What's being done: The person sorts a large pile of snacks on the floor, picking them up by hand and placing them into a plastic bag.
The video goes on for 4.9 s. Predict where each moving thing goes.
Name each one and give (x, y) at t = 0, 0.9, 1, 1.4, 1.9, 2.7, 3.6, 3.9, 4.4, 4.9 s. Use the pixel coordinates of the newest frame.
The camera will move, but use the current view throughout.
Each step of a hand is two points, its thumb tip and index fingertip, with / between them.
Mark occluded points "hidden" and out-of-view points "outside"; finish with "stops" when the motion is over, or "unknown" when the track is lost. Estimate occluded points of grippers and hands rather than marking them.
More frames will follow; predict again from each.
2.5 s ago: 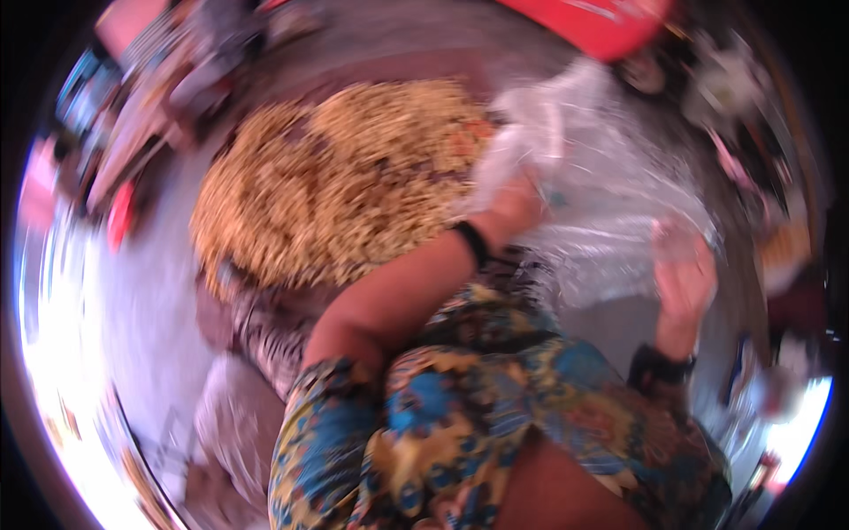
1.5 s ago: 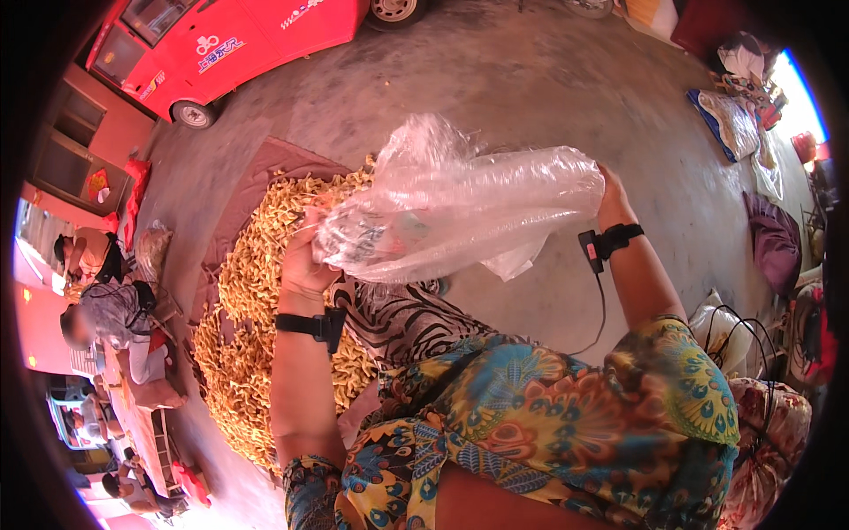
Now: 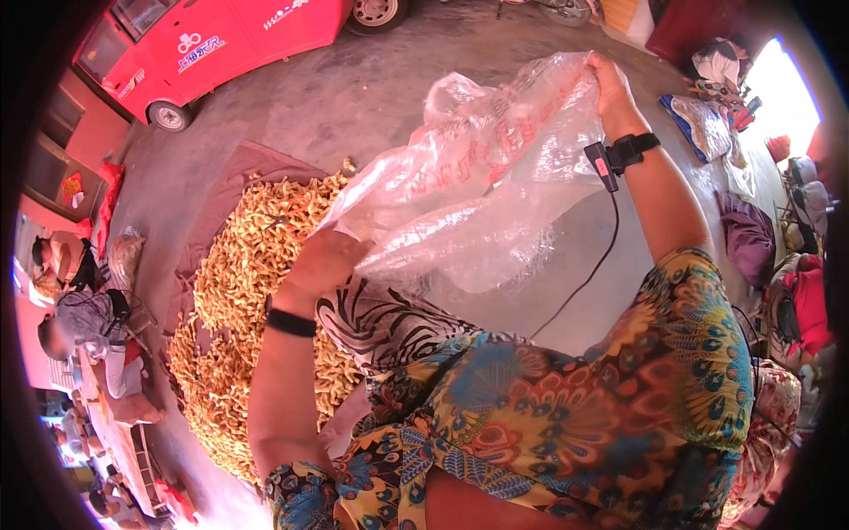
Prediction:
clear plastic bag: (471, 179) (437, 204) (448, 179) (443, 116) (421, 190) stops
handful of bone-shaped snacks: hidden hidden hidden hidden hidden hidden hidden (317, 315) (309, 318) (290, 294)
left hand: (364, 251)/(355, 255) (352, 165)/(360, 167) (336, 149)/(342, 147) (256, 148)/(267, 135) (310, 215)/(319, 212) (299, 293)/(310, 295) (312, 336)/(307, 356) (315, 327)/(313, 350) (314, 329)/(315, 335) (284, 298)/(283, 306)
right hand: (581, 55)/(566, 58) (431, 173)/(424, 155) (433, 245)/(428, 231) (514, 94)/(517, 92) (421, 241)/(403, 216) (371, 246)/(358, 224) (353, 298)/(348, 267) (339, 322)/(329, 285) (331, 329)/(321, 310) (308, 301)/(293, 278)

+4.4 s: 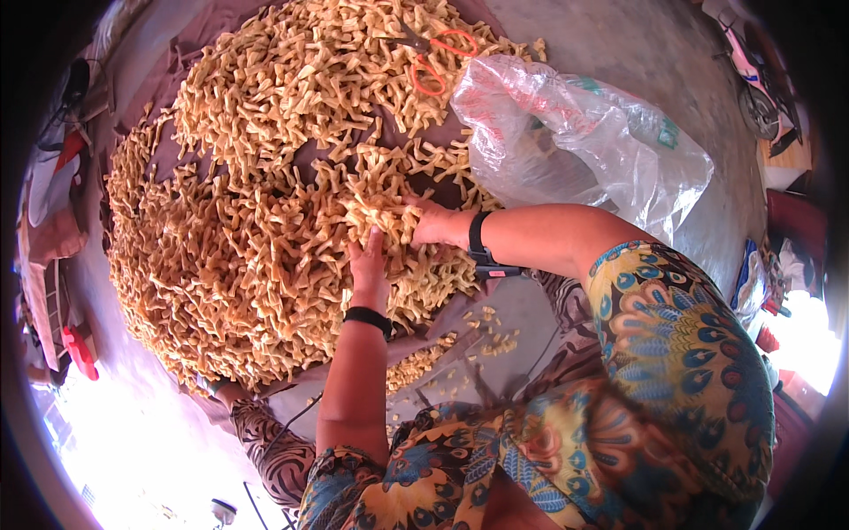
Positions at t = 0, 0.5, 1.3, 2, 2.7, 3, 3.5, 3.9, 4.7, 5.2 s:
clear plastic bag: (584, 139) (584, 139) (584, 139) (565, 150) (589, 146) stops
handful of bone-shaped snacks: (381, 215) (404, 191) (567, 149) (548, 138) (548, 138) (548, 138) (548, 138) (548, 138) (548, 138) hidden
handful of bone-shaped snacks: hidden hidden hidden hidden hidden (267, 239) (280, 240) (278, 246) (487, 129) (577, 188)
left hand: (374, 229)/(360, 228) (397, 195)/(363, 190) (531, 181)/(523, 170) (528, 190)/(514, 180) (230, 290)/(225, 296) (245, 268)/(239, 277) (275, 261)/(280, 266) (277, 275)/(283, 266) (504, 92)/(493, 108) (595, 176)/(579, 173)
right hand: (407, 248)/(394, 203) (446, 229)/(426, 163) (613, 163)/(624, 139) (659, 107)/(659, 107) (363, 164)/(385, 136) (299, 231)/(321, 190) (304, 266)/(308, 228) (301, 271)/(288, 243) (538, 124)/(520, 98) (610, 189)/(599, 176)

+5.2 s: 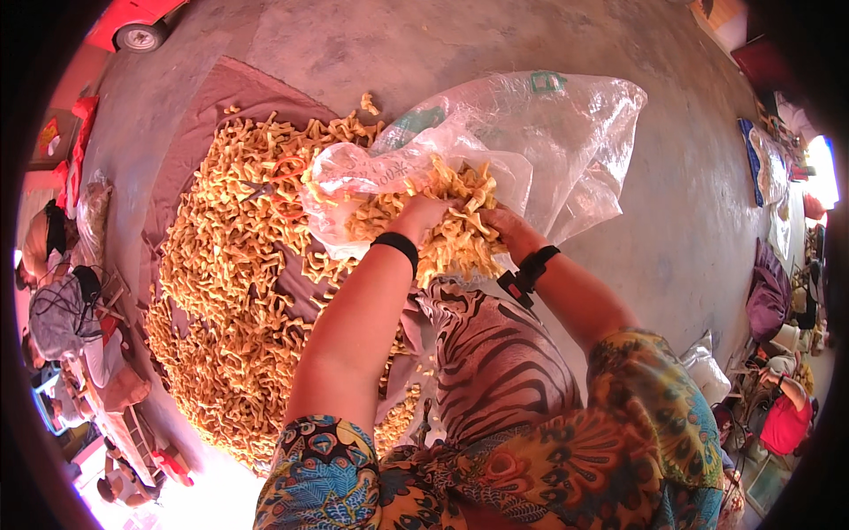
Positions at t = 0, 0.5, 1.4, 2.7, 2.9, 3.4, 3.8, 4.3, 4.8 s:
handful of bone-shaped snacks: (458, 219) (442, 194) (432, 190) hidden hidden hidden hidden hidden hidden
single bone-shaped snack: hidden hidden hidden (456, 188) (460, 200) (424, 228) (406, 268) (412, 292) (420, 283)
left hand: (459, 201)/(452, 204) (415, 182)/(405, 168) (429, 282)/(427, 281) (421, 292)/(426, 282) (406, 307)/(411, 294) (381, 335)/(384, 324) (412, 290)/(418, 299) (402, 318)/(410, 338) (404, 312)/(417, 328)
right hand: (470, 211)/(459, 203) (481, 171)/(474, 170) (472, 160)/(469, 163) (461, 196)/(452, 200) (464, 204)/(464, 208) (430, 222)/(430, 228) (404, 289)/(406, 282) (413, 319)/(417, 309) (413, 302)/(423, 301)

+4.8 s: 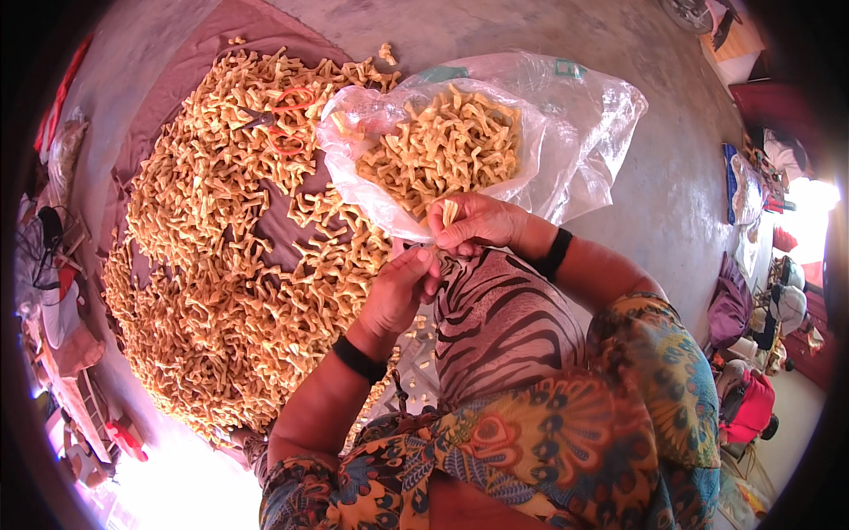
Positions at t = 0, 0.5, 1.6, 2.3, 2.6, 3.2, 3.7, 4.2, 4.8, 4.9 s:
clear plastic bag: (484, 139) (484, 139) (484, 139) (484, 139) (484, 139) (484, 139) (484, 139) (487, 146) (500, 130) (488, 130)
single bone-shaped snack: (447, 220) (456, 184) hidden hidden hidden hidden hidden hidden hidden hidden
handful of bone-shaped snacks: hidden hidden hidden (259, 305) (244, 314) (433, 134) (448, 166) hidden hidden hidden
left hand: (424, 251)/(436, 269) (376, 275)/(392, 271) (264, 352)/(270, 376) (259, 318)/(266, 313) (241, 318)/(242, 305) (424, 148)/(398, 147) (426, 195)/(429, 201) (429, 208)/(403, 200) (447, 179)/(428, 144) (435, 179)/(422, 151)
right hand: (439, 239)/(447, 240) (458, 193)/(450, 190) (342, 317)/(318, 261) (287, 331)/(274, 293) (281, 331)/(260, 285) (463, 175)/(457, 119) (481, 216)/(490, 200) (500, 91)/(504, 84) (540, 5)/(539, 2) (528, 2)/outside

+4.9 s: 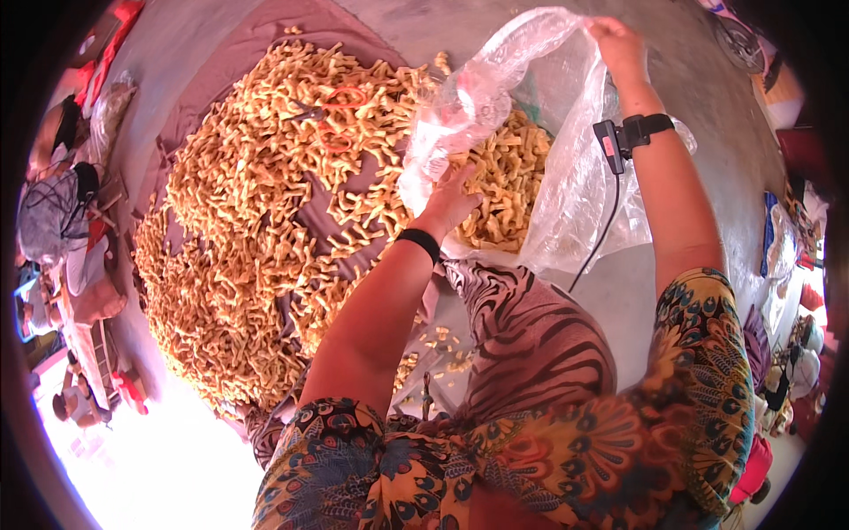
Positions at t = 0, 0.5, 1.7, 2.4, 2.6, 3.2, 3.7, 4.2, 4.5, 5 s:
handful of bone-shaped snacks: hidden hidden (348, 291) (334, 222) (449, 159) hidden hidden hidden hidden hidden
handful of bone-shaped snacks: hidden hidden hidden hidden hidden hidden hidden hidden (226, 296) (252, 282)
left hand: (479, 197)/(470, 166) (349, 314)/(348, 315) (322, 293)/(338, 287) (308, 212)/(323, 199) (436, 141)/(429, 137) (400, 231)/(405, 222) (184, 361)/(186, 374) (192, 338)/(197, 335) (216, 319)/(221, 317) (267, 304)/(268, 296)
right hand: (588, 27)/(593, 22) (360, 198)/(353, 181) (352, 279)/(352, 265) (337, 181)/(326, 196) (458, 149)/(447, 141) (561, 166)/(559, 167) (283, 257)/(287, 228) (269, 268)/(273, 232) (259, 276)/(270, 235) (280, 314)/(277, 293)

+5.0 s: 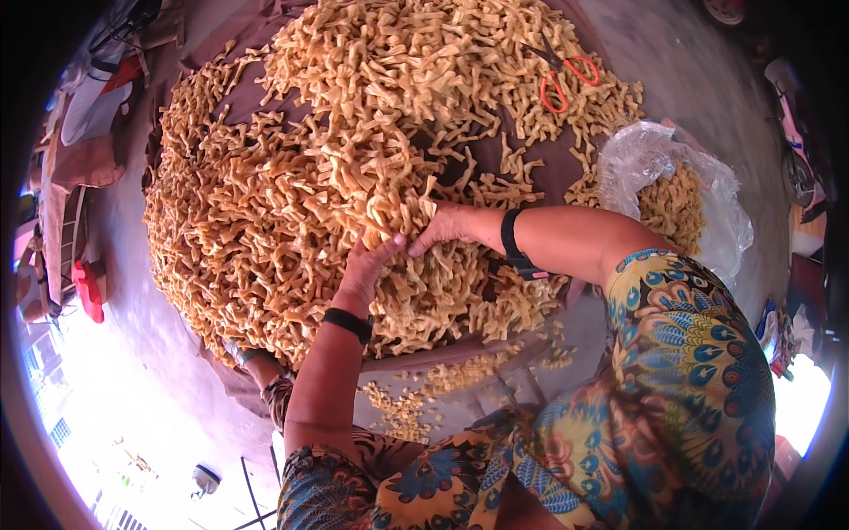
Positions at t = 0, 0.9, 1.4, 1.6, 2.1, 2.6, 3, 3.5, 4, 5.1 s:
handful of bone-shaped snacks: (385, 199) (702, 204) (691, 213) (694, 218) hidden hidden hidden hidden hidden hidden
handful of bone-shaped snacks: hidden hidden hidden hidden hidden hidden (374, 282) (415, 233) (449, 243) (684, 203)
left hand: (400, 237)/(372, 225) (705, 219)/(695, 188) (686, 241)/(669, 201) (692, 250)/(683, 208) (412, 281)/(404, 283) (256, 316)/(265, 320) (307, 276)/(315, 282) (406, 239)/(400, 236) (428, 238)/(430, 233) (678, 213)/(672, 185)
right hand: (411, 256)/(398, 227) (682, 228)/(667, 185) (684, 232)/(688, 218) (688, 250)/(699, 221) (681, 188)/(672, 172) (529, 246)/(543, 235) (444, 251)/(470, 233) (431, 245)/(439, 226) (489, 253)/(463, 223) (691, 225)/(696, 204)

